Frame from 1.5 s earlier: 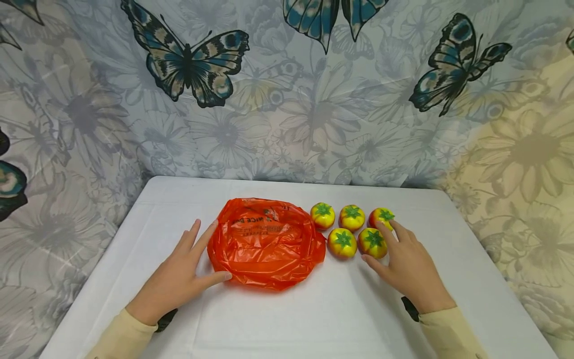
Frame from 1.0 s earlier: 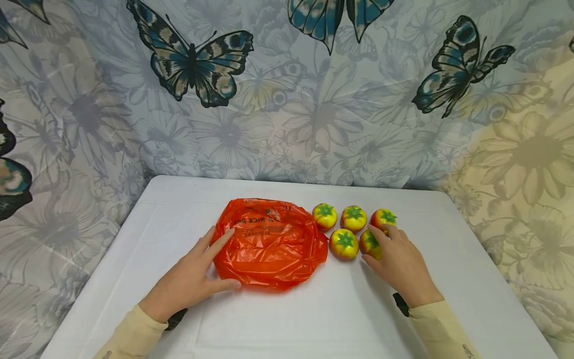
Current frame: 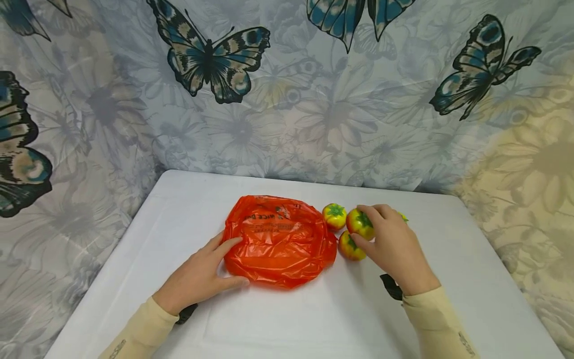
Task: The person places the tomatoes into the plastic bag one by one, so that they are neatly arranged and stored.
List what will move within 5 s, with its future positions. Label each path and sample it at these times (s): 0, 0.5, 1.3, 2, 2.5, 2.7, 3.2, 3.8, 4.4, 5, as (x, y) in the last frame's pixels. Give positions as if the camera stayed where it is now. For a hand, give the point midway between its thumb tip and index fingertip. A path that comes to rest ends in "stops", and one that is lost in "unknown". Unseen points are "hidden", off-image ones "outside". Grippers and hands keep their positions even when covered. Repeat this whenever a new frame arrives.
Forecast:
yellow-red tomato: (361, 223) (286, 213) (258, 216) stops
yellow-red tomato: (352, 246) (352, 246) (352, 246) (352, 246) (352, 246) (352, 246) (353, 246) (354, 244) (353, 239) (328, 219)
right hand: (364, 224) (286, 214) (259, 215) (259, 215) (330, 226) (355, 235) (356, 242) (356, 243) (357, 238) (328, 220)

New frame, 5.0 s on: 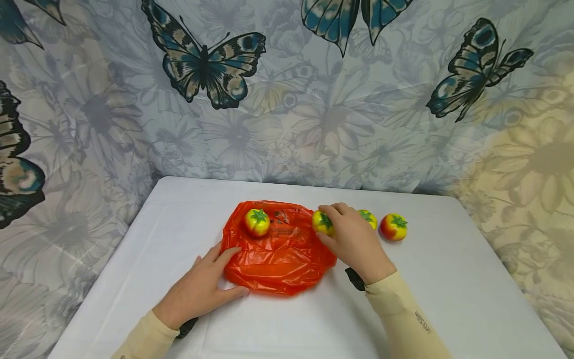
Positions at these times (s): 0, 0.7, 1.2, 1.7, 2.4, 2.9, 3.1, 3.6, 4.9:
yellow-red tomato: (326, 223) (288, 219) (283, 223) stops
right hand: (326, 224) (289, 219) (285, 223) (284, 224) (308, 214) (382, 214) (394, 217) (401, 221) (394, 218)

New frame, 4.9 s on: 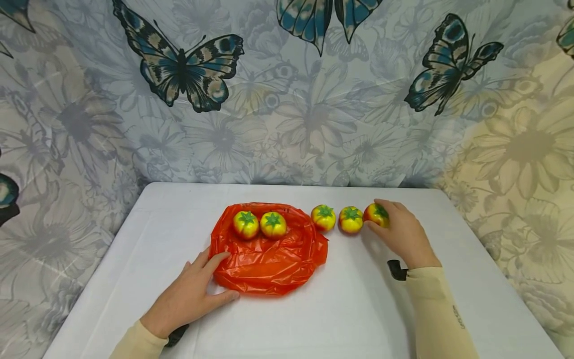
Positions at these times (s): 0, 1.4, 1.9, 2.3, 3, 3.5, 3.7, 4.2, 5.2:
yellow-red tomato: (377, 216) (251, 243) (243, 253) stops
right hand: (379, 213) (248, 246) (241, 255) (239, 259) (241, 257) (304, 225) (335, 216) (355, 215) (355, 217)

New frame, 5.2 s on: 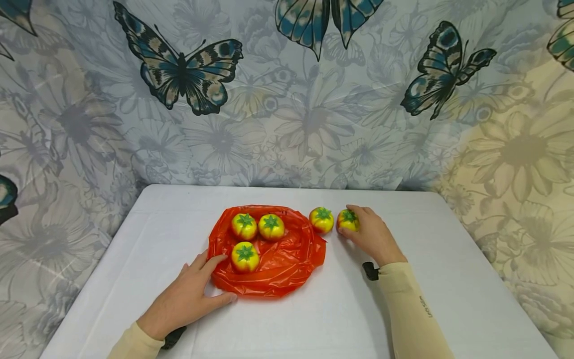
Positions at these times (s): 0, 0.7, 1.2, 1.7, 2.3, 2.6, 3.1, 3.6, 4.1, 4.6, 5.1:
yellow-red tomato: (349, 221) (352, 213) (318, 222) (290, 239) (270, 252) (271, 254) (271, 257) stops
right hand: (353, 219) (355, 211) (320, 221) (290, 240) (269, 254) (271, 256) (271, 260) (271, 260) (295, 231) (326, 213) (326, 215)

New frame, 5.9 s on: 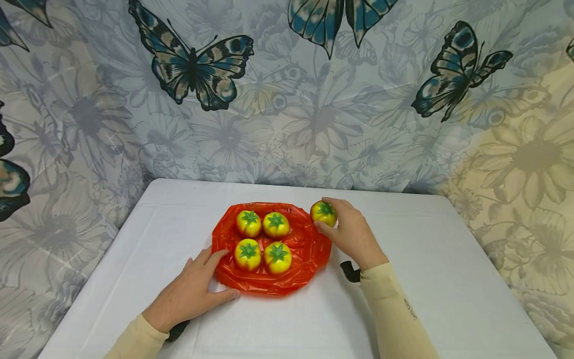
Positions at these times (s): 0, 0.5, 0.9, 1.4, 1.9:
yellow-red tomato: (324, 214) (313, 216) (299, 228) (297, 235) (296, 236)
right hand: (327, 211) (315, 214) (300, 226) (297, 235) (297, 236)

